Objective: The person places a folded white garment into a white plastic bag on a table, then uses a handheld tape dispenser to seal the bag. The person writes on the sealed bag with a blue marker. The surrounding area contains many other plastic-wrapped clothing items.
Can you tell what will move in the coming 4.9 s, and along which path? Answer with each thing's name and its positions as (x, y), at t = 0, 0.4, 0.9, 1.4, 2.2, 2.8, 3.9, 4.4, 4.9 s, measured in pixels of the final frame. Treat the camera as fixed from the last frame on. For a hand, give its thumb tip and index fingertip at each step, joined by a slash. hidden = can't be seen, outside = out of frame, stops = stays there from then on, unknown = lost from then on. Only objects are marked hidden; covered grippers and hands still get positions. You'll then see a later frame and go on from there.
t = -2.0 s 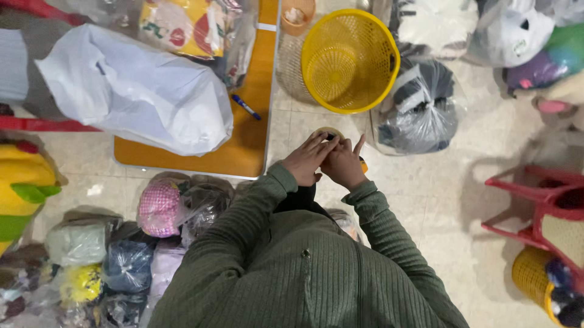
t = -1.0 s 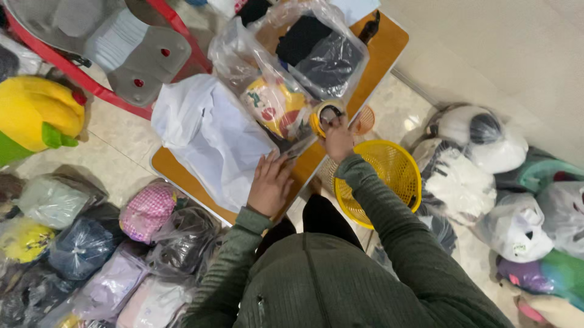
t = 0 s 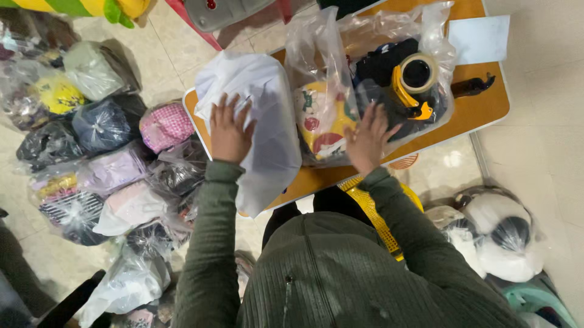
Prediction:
white plastic bag with folded garment: (250, 128) (254, 127) (233, 141) (224, 143) (164, 190) (186, 181) (198, 163) (188, 169) (196, 168)
left hand: (254, 123)/(249, 102) (237, 82)/(217, 65) (190, 111)/(182, 115) (201, 172)/(196, 183) (204, 170)/(180, 152) (201, 137)/(203, 123) (208, 144)/(211, 132) (226, 159)/(226, 147) (239, 168)/(234, 156)
right hand: (344, 128)/(371, 106) (271, 186)/(280, 197) (286, 176)/(288, 174) (283, 93)/(293, 95) (249, 163)/(232, 135) (239, 187)/(238, 180) (225, 159)/(218, 142) (247, 166)/(242, 152) (253, 166)/(252, 160)

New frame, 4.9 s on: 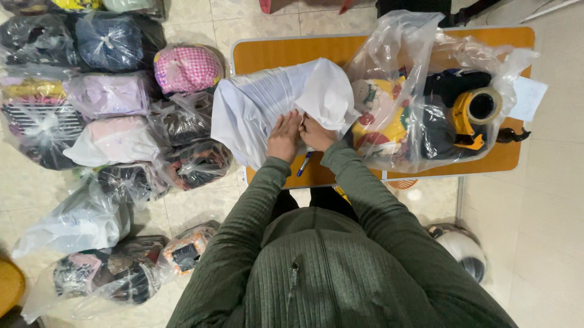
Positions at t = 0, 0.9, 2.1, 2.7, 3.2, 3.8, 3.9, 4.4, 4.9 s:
yellow tape dispenser with tape roll: (475, 115) (475, 115) (475, 115) (475, 115) (469, 103) (347, 94) (302, 95) (245, 95) (246, 101)
white plastic bag with folded garment: (283, 109) (290, 110) (298, 106) (303, 104) (288, 114) (279, 107) (264, 107) stops
left hand: (298, 127)/(298, 112) (308, 143)/(308, 117) (307, 142)/(307, 115) (445, 116)/(464, 103) (466, 104)/(471, 96) (359, 117)/(342, 108) (311, 116)/(296, 113) (250, 102)/(242, 115) (248, 112)/(245, 117)
right hand: (300, 130)/(299, 123) (362, 110)/(361, 110) (314, 145)/(314, 109) (316, 142)/(312, 118) (314, 140)/(314, 113) (303, 131)/(299, 114) (293, 137)/(289, 118) (286, 136)/(265, 129) (290, 133)/(270, 117)

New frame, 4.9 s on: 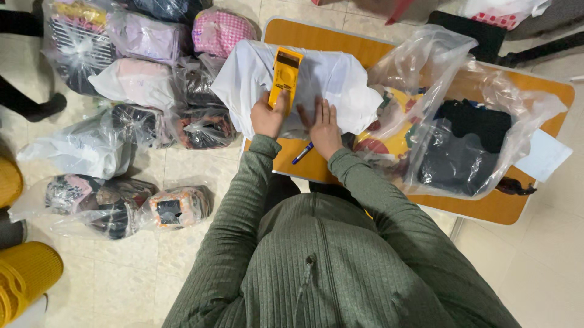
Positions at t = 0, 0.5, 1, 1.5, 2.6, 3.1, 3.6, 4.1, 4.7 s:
yellow tape dispenser with tape roll: (284, 81) (289, 79) (281, 109) (298, 142) (305, 178) (315, 159) (312, 108) (305, 116) (299, 138)
left hand: (283, 90)/(278, 96) (293, 88)/(285, 98) (270, 116)/(279, 117) (287, 163)/(286, 163) (295, 205)/(286, 188) (306, 186)/(296, 167) (314, 131)/(310, 126) (307, 132)/(301, 131) (301, 157)/(297, 157)
right hand: (314, 126)/(300, 105) (317, 124)/(303, 104) (319, 127)/(309, 105) (322, 102)/(308, 115) (335, 147)/(323, 145) (340, 112)/(338, 114) (330, 11)/(329, 13) (339, 39)/(336, 26) (329, 119)/(322, 95)

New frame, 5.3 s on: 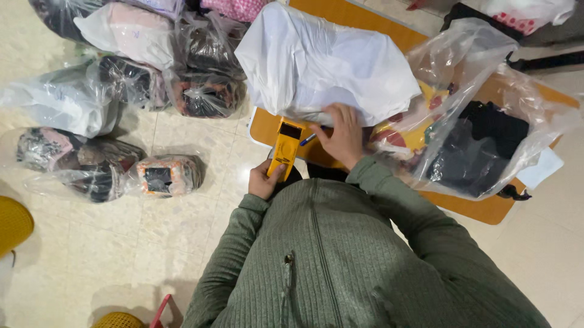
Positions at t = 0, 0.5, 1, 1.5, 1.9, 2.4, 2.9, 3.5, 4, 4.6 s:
yellow tape dispenser with tape roll: (286, 149) (294, 149) (285, 175) (267, 184) (254, 187) (297, 203) (332, 193) (333, 180) (308, 165) (319, 151)
white plastic bag with folded garment: (324, 68) (324, 68) (324, 68) (324, 68) (324, 68) (324, 68) (327, 80) (318, 76) stops
left hand: (283, 165)/(282, 165) (299, 165)/(285, 164) (297, 176)/(281, 183) (271, 194)/(256, 198) (254, 203)/(239, 203) (291, 213)/(282, 210) (327, 204)/(324, 203) (322, 194)/(320, 194) (293, 185)/(288, 179) (311, 177)/(305, 171)
right hand: (313, 128)/(327, 109) (302, 120)/(299, 123) (301, 122)/(298, 124) (288, 133)/(283, 129) (302, 150)/(299, 147) (385, 134)/(388, 131) (428, 119)/(422, 114) (388, 151)/(379, 148) (342, 133)/(332, 135) (381, 47)/(378, 51)

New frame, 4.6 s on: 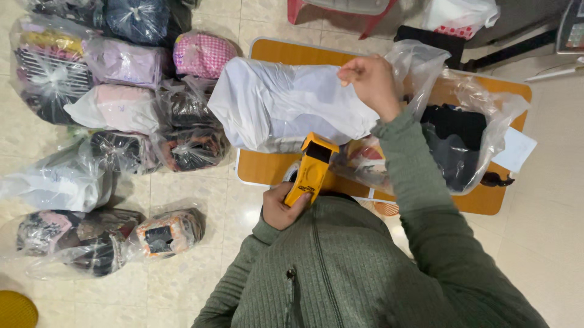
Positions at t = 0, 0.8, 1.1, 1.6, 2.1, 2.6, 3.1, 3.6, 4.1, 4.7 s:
yellow tape dispenser with tape roll: (310, 169) (320, 148) (319, 149) (313, 173) (315, 180) (326, 187) (337, 178) (339, 175) (331, 184) (296, 215)
left hand: (308, 194)/(302, 190) (319, 161)/(318, 165) (319, 165)/(319, 166) (314, 186)/(313, 188) (315, 194)/(314, 193) (331, 202)/(323, 202) (349, 190)/(328, 195) (354, 187)/(335, 187) (344, 199)/(325, 202) (324, 205)/(311, 208)
right hand: (341, 72)/(340, 76) (329, 73)/(335, 49) (310, 95)/(312, 72) (307, 103)/(312, 77) (333, 136)/(334, 134) (322, 151)/(321, 154) (322, 147)/(320, 152) (321, 153)/(318, 158) (316, 155)/(313, 157) (311, 159)/(308, 161)

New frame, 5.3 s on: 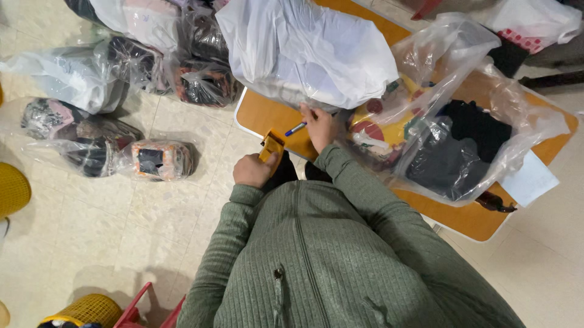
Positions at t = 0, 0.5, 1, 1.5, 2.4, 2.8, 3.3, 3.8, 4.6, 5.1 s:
yellow tape dispenser with tape roll: (271, 151) (265, 136) (266, 121) (269, 126) (296, 137) (321, 159) (350, 183) (372, 163) (439, 214) (501, 249)
white plastic bag with folded garment: (306, 55) (306, 55) (306, 55) (346, 65) (342, 55) (338, 40) stops
left hand: (277, 155)/(262, 168) (266, 147)/(251, 152) (262, 133)/(254, 129) (263, 135)/(261, 121) (287, 145)/(286, 133) (313, 167)/(313, 160) (333, 208)/(330, 197) (347, 196)/(360, 176) (378, 163)/(392, 154) (403, 177)/(405, 171)
right hand: (305, 104)/(304, 113) (308, 99)/(313, 115) (322, 48)/(324, 56) (328, 10)/(344, 6) (336, 92)/(362, 73) (336, 171)/(341, 159) (349, 199)/(345, 182) (359, 167)/(358, 164) (440, 219)/(430, 212) (505, 249)/(494, 254)

